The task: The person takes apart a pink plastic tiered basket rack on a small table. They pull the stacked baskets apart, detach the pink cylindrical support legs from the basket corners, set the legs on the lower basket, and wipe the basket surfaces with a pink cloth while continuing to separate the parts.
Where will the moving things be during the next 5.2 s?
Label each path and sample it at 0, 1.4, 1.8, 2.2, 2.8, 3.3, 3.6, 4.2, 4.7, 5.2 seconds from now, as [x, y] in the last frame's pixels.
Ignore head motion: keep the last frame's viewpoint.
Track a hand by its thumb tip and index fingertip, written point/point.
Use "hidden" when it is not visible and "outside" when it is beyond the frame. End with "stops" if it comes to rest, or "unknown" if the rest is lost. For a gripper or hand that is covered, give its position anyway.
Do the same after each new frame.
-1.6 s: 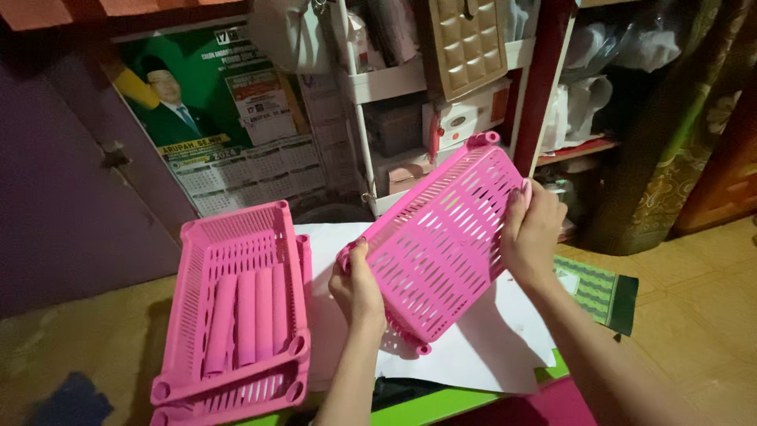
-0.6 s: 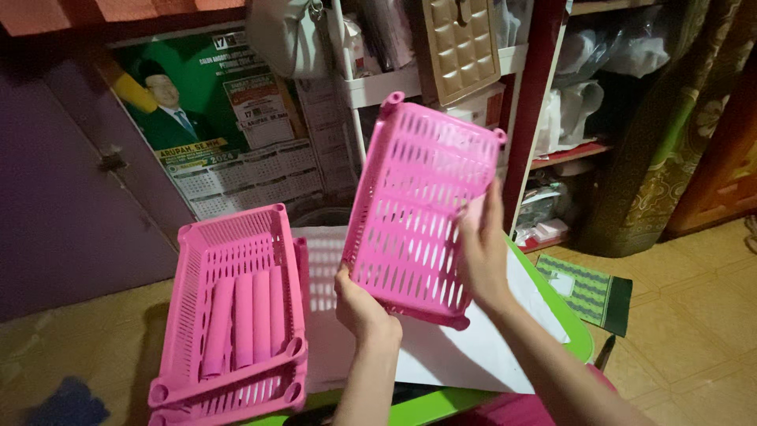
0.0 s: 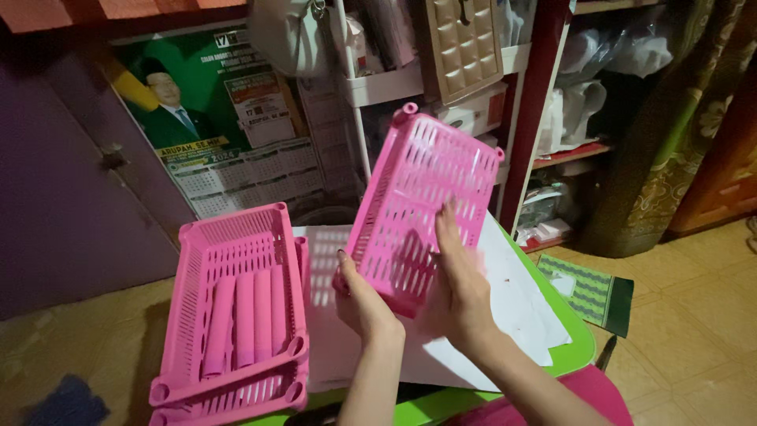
pink slotted plastic basket: [423, 211] [404, 218] [424, 221] [451, 251] [437, 244] [447, 228] [436, 252] [444, 254] [430, 240] [419, 233]
pale pink cloth: [464, 263] [504, 400] [458, 283] [456, 235] [440, 236] [399, 264] [407, 235] [406, 248] [402, 247] [429, 271]
left hand: [340, 256]/[355, 256] [327, 261]/[345, 263] [340, 261]/[355, 259] [361, 261]/[377, 262] [351, 264]/[366, 262] [352, 257]/[366, 259] [353, 265]/[362, 267] [355, 261]/[372, 259] [348, 257]/[375, 238] [334, 261]/[359, 242]
right hand: [444, 265]/[442, 215] [486, 360]/[498, 354] [480, 263]/[461, 237] [478, 191]/[485, 158] [440, 264]/[424, 219] [405, 315]/[382, 270] [408, 256]/[390, 214] [405, 259]/[393, 231] [400, 312]/[382, 266] [437, 337]/[420, 285]

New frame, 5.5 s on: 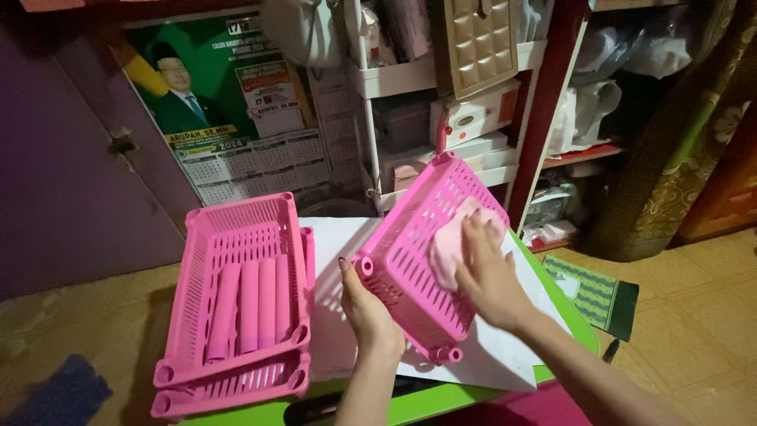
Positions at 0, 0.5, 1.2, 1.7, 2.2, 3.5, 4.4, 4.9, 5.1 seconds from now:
pink slotted plastic basket: [431, 254] [442, 262] [412, 226] [434, 238] [403, 231] [457, 238] [450, 256] [442, 255] [430, 236]
pale pink cloth: [459, 243] [486, 179] [472, 255] [492, 210] [453, 283] [419, 263] [432, 267] [475, 230] [462, 258]
left hand: [339, 264]/[363, 253] [335, 270]/[362, 267] [321, 288]/[342, 276] [342, 293]/[361, 282] [329, 304]/[351, 287] [338, 267]/[369, 263] [353, 256]/[373, 281] [324, 263]/[356, 268] [318, 267]/[344, 262]
right hand: [455, 263]/[469, 215] [495, 185]/[511, 154] [480, 270]/[480, 232] [497, 213]/[515, 183] [455, 319]/[460, 266] [402, 316]/[396, 257] [430, 268]/[426, 242] [463, 241]/[480, 196] [445, 270]/[468, 217]

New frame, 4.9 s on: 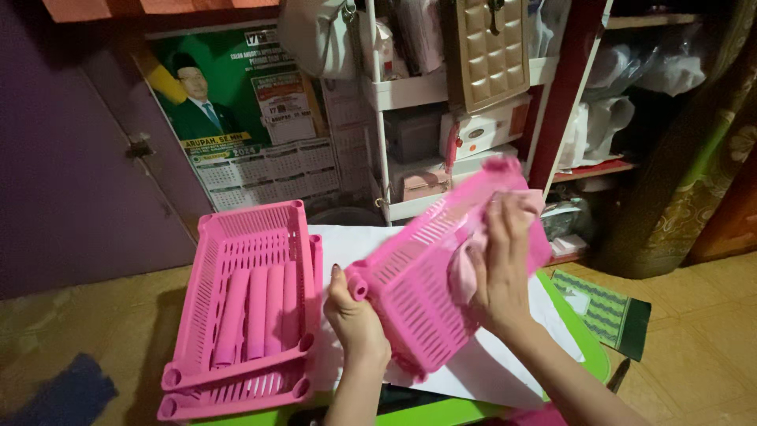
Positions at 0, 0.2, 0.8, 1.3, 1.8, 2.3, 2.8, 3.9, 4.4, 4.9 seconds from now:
pink slotted plastic basket: [450, 266] [437, 246] [444, 259] [464, 232] [440, 268] [443, 273] [443, 281] [451, 277] stops
pale pink cloth: [483, 243] [469, 270] [486, 224] [471, 285] [509, 283] [539, 282] [516, 230] [399, 292] [391, 302] [434, 253]
left hand: [332, 270]/[363, 277] [325, 274]/[351, 270] [328, 280]/[351, 273] [402, 277]/[416, 291] [463, 320]/[440, 331] [446, 341]/[429, 340] [417, 311]/[395, 279] [389, 302]/[361, 271] [385, 301]/[350, 274] [387, 305]/[351, 275]
right hand: [470, 253]/[489, 208] [452, 282]/[477, 229] [473, 231]/[490, 181] [469, 265]/[446, 247] [491, 263]/[462, 273] [579, 264]/[556, 272] [534, 217]/[522, 215] [394, 314]/[387, 291] [401, 319]/[387, 315] [427, 265]/[427, 260]

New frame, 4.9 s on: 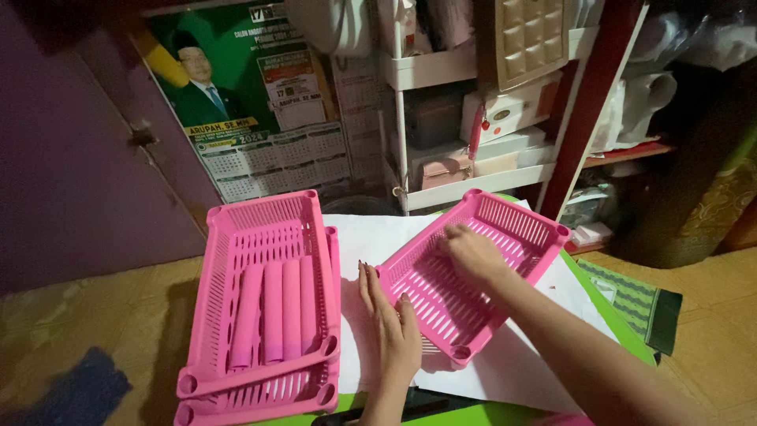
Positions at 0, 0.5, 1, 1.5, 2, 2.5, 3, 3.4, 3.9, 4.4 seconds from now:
pale pink cloth: [450, 243] [494, 244] [485, 277] [472, 322] [484, 294] [525, 251] [477, 304] [445, 336] [433, 290] [427, 285]
left hand: [403, 297]/[365, 267] [401, 296]/[392, 280] [400, 296]/[393, 283] [401, 296]/[394, 281] [402, 296]/[394, 282] [404, 297]/[393, 283] [401, 296]/[392, 280] [404, 296]/[381, 271] [372, 293]/[360, 270] [375, 289]/[365, 265]
right hand: [442, 255]/[442, 250] [498, 260]/[505, 250] [491, 302]/[501, 301] [495, 338]/[479, 336] [519, 339]/[482, 305] [555, 280]/[532, 244] [501, 347]/[471, 322] [437, 334]/[441, 349] [406, 318]/[402, 311] [401, 311]/[398, 306]

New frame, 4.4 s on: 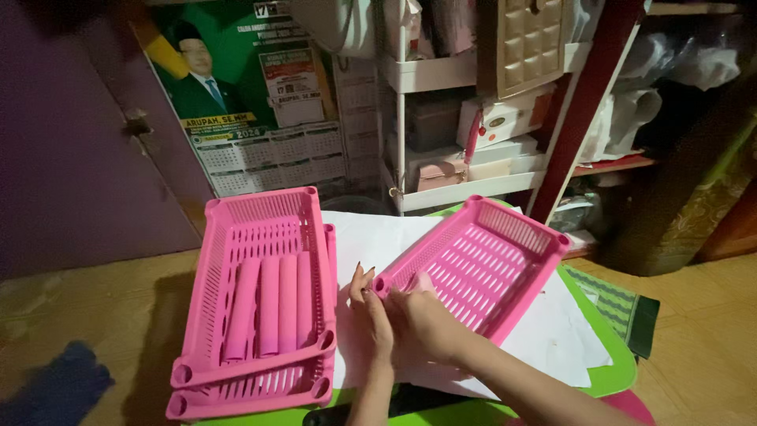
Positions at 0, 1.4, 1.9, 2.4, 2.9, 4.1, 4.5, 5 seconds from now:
pink slotted plastic basket: [471, 272] [473, 284] [475, 288] [476, 283] [481, 282] [471, 283] stops
pale pink cloth: [419, 285] [403, 267] [438, 224] [486, 218] [525, 219] [561, 254] [553, 274] [496, 280]
left hand: [367, 288]/[357, 264] [397, 311]/[368, 268] [398, 308]/[374, 267] [403, 300]/[373, 263] [410, 307]/[420, 321] [396, 301]/[399, 304] [392, 304]/[401, 304] [394, 306]/[405, 306]
right hand: [392, 310]/[389, 305] [417, 292]/[396, 276] [432, 237]/[413, 229] [481, 222]/[476, 217] [524, 219]/[523, 209] [528, 271]/[541, 278] [551, 305]/[531, 284] [483, 307]/[466, 279]

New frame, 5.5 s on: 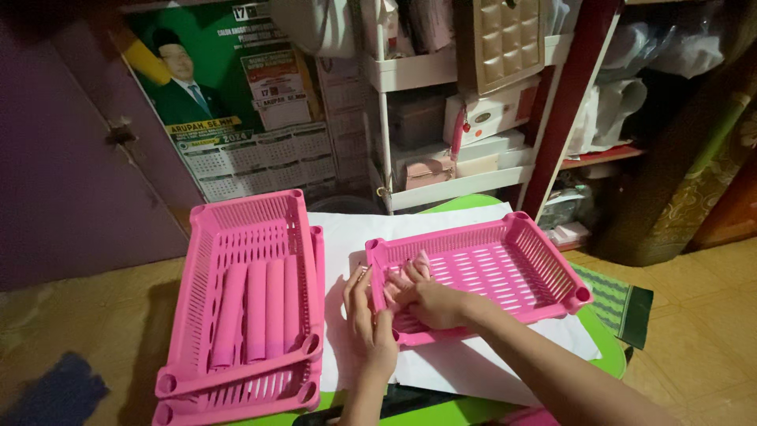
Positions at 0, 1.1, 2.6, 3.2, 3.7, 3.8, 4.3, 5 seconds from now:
pink slotted plastic basket: [473, 277] [476, 275] [509, 268] [542, 246] [528, 244] [521, 243] stops
pale pink cloth: [409, 279] [421, 264] [480, 289] hidden hidden hidden [472, 305] [449, 280]
left hand: [381, 303]/[369, 268] [384, 310]/[391, 276] [375, 293]/[366, 270] [377, 289]/[370, 271] [377, 290]/[374, 273] [380, 289]/[376, 272] [413, 291]/[414, 279] [274, 302]/[247, 288]
right hand: [399, 319]/[382, 310] [425, 273]/[424, 273] [488, 308]/[466, 285] [479, 239]/[482, 236] [441, 236]/[462, 235] [440, 240]/[459, 238] [437, 257]/[432, 244] [438, 276]/[437, 266]

